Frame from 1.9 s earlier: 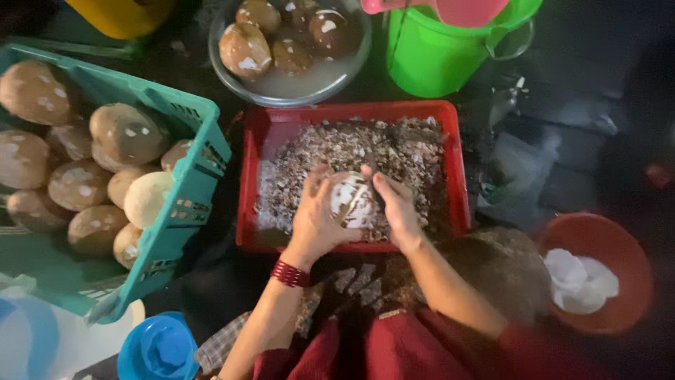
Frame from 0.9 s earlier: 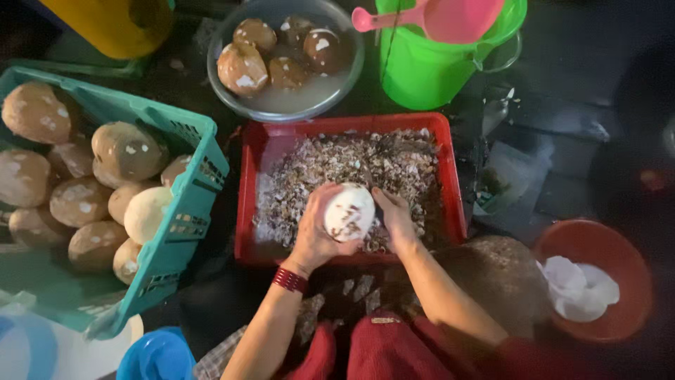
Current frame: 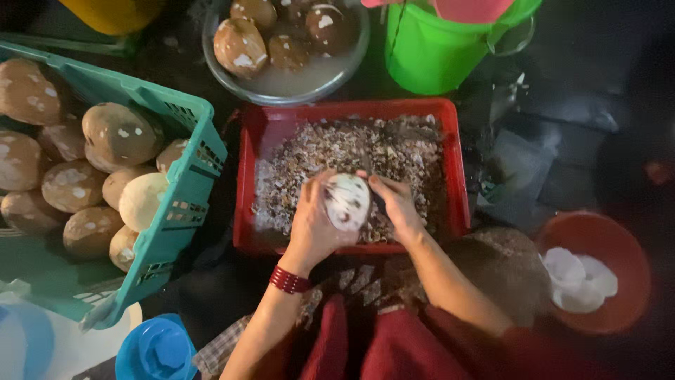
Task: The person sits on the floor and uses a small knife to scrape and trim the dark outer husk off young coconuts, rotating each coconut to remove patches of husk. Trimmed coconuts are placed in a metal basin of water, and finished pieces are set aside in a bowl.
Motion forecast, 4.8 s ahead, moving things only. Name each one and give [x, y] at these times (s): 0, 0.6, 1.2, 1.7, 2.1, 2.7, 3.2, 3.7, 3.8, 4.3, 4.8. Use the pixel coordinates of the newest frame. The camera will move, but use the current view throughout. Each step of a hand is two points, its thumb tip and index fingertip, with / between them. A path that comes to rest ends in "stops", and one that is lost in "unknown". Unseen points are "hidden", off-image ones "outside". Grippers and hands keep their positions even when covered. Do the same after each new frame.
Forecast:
peeled white coconut: [347, 202] [342, 200] [339, 203] [344, 208] [351, 207] [346, 209] [345, 209] [347, 204] [352, 210] [344, 199] [317, 184]
small dark peeling knife: [371, 188] [377, 188] [373, 190] [369, 191] [368, 180] [351, 176] [329, 183] [382, 192] [380, 192] [374, 186] [376, 207]
left hand: [353, 231]/[331, 168] [353, 237]/[330, 176] [352, 230]/[333, 183] [356, 241]/[337, 185] [365, 238]/[334, 178] [364, 232]/[341, 185] [366, 236]/[342, 182] [353, 240]/[334, 173] [353, 249]/[337, 177] [361, 235]/[323, 175] [288, 193]/[308, 173]
right hand: [375, 179]/[363, 176] [372, 186]/[365, 185] [356, 187]/[362, 173] [375, 179]/[369, 180] [370, 185]/[361, 182] [349, 192]/[347, 186] [356, 188]/[351, 182] [384, 173]/[369, 170] [384, 172]/[367, 169] [384, 173]/[369, 173] [383, 160]/[379, 156]

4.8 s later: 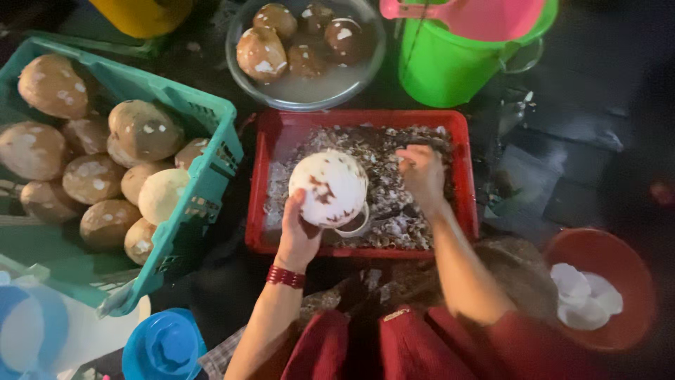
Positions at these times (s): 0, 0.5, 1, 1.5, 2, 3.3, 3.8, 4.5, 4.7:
peeled white coconut: [328, 188] [339, 199] [335, 185] [324, 179] [319, 185] [333, 182] [343, 193] [362, 182] [366, 191]
large dark knife: [411, 140] [411, 140] [406, 141] [375, 139] [338, 188] hidden [427, 198] stops
left hand: [300, 195]/[319, 177] [312, 204]/[321, 176] [325, 207]/[304, 167] [318, 202]/[303, 163] [276, 180]/[312, 163] [330, 190]/[312, 153] [339, 211]/[320, 173] [337, 192]/[323, 161] [347, 206]/[346, 167]
right hand: [392, 168]/[388, 164] [379, 172]/[365, 161] [413, 156]/[414, 148] [390, 185]/[384, 169] [373, 242]/[364, 219] [368, 206]/[369, 152] [364, 178]/[361, 150] [389, 178]/[390, 152] [390, 185]/[385, 157]

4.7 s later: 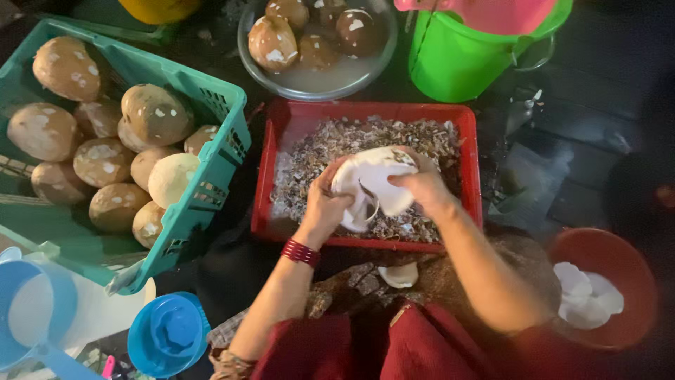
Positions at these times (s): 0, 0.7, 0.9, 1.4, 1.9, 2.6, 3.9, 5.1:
peeled white coconut: [372, 184] [366, 186] [362, 180] [349, 187] [335, 186] [317, 169] [324, 86] [359, 41]
left hand: [353, 198]/[353, 159] [354, 190]/[350, 166] [350, 192]/[345, 164] [342, 189]/[333, 171] [329, 183]/[325, 168] [309, 168]/[298, 154] [319, 86]/[315, 87] [342, 51]/[349, 24]
right hand: [396, 179]/[392, 151] [371, 170]/[365, 147] [363, 184]/[375, 144] [420, 278]/[407, 260] [408, 293]/[385, 278] [412, 175]/[402, 165] [332, 94]/[339, 53] [386, 47]/[368, 32]

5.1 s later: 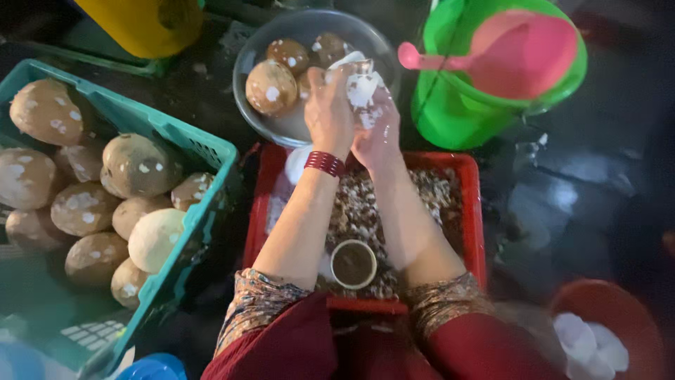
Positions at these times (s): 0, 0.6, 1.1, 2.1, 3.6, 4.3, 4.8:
peeled white coconut: [360, 87] [608, 314] [589, 339] stops
large dark knife: [429, 243] [429, 243] [429, 243] hidden [408, 216] [401, 205] [403, 219]
large light brown coconut: [271, 88] [271, 88] [271, 88] [271, 88] [288, 94] [316, 141] [258, 86]
white coconut flesh piece: [298, 164] [298, 164] [288, 172] [330, 131] hidden hidden hidden
left hand: [342, 94]/[350, 68] [569, 331]/[623, 268] [280, 186]/[281, 168] [315, 126]/[300, 116] [262, 90]/[285, 85] [339, 163]/[284, 120] [335, 102]/[363, 66]
right hand: [388, 94]/[370, 77] [618, 286]/[605, 264] [532, 216]/[516, 199] [333, 143]/[351, 138] [431, 240]/[427, 215] [410, 235]/[403, 208] [424, 243]/[421, 223]

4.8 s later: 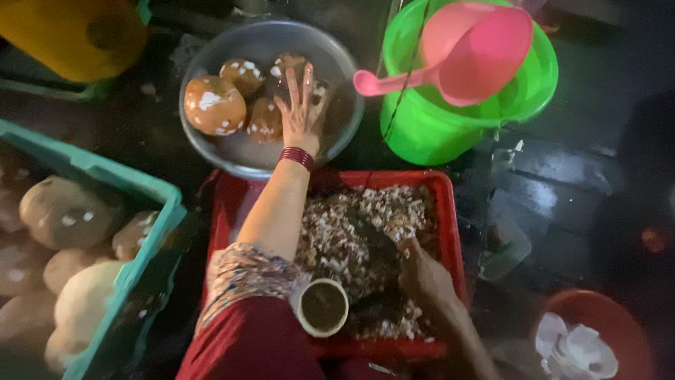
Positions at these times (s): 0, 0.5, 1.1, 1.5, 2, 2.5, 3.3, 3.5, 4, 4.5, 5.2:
large dark knife: [380, 239] [380, 241] [377, 249] [392, 245] [377, 249] [390, 227] [390, 216] [352, 188] [335, 172] [293, 113] [307, 124]
large light brown coconut: [214, 104] [222, 100] [227, 124] stops
round brown spotted coconut: [265, 119] [265, 119] [270, 113] [270, 122] [271, 118] [256, 120] [267, 144] [256, 151] [244, 160] [198, 78] [218, 94]
left hand: [302, 116]/[328, 76] [244, 123]/[203, 68] [292, 129]/[288, 90] [256, 115]/[254, 94] [279, 134]/[274, 89] [229, 106]/[264, 97] [269, 110]/[250, 83] [215, 126]/[246, 104] [236, 128]/[229, 108] [254, 66]/[199, 35] [272, 83]/[220, 55]
right hand: [405, 260]/[400, 238] [412, 282]/[411, 256] [391, 275]/[396, 247] [393, 261]/[406, 239] [388, 269]/[393, 251] [390, 249]/[402, 231] [397, 229]/[407, 215] [378, 217]/[380, 226] [358, 176]/[355, 162] [323, 130]/[328, 119] [333, 139]/[338, 127]

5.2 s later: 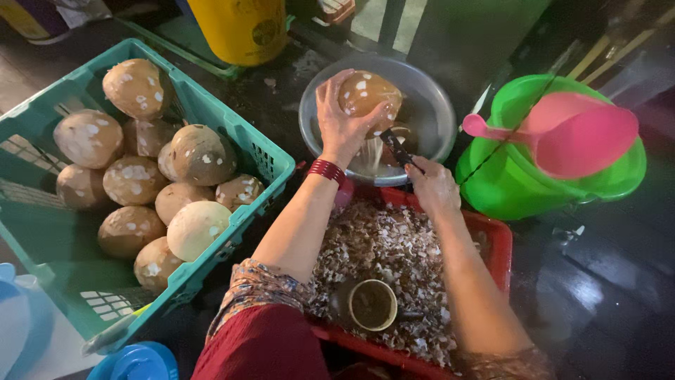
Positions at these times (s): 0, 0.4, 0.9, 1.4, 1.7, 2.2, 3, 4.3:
small dark peeling knife: [409, 315] [409, 315] [409, 315] [409, 315] [409, 315] [430, 301] [416, 294] [408, 286]
large dark knife: [397, 148] [401, 149] [411, 141] [447, 180] [440, 235] [448, 248] stops
round brown spotted coconut: [368, 101] [379, 97] [368, 91] [333, 118] [378, 247] [381, 294] [379, 283] [375, 273]
left hand: [384, 106]/[353, 74] [397, 110]/[370, 69] [387, 97]/[357, 58] [326, 103]/[307, 91] [391, 251]/[372, 213] [372, 338]/[369, 244] [395, 320]/[368, 249] [386, 309]/[366, 243]
right hand: [409, 168]/[414, 160] [407, 165]/[408, 160] [410, 152]/[406, 145] [450, 203]/[457, 194] [451, 255]/[448, 237] [432, 303]/[429, 285] [408, 268]/[401, 257] [400, 268]/[393, 262]

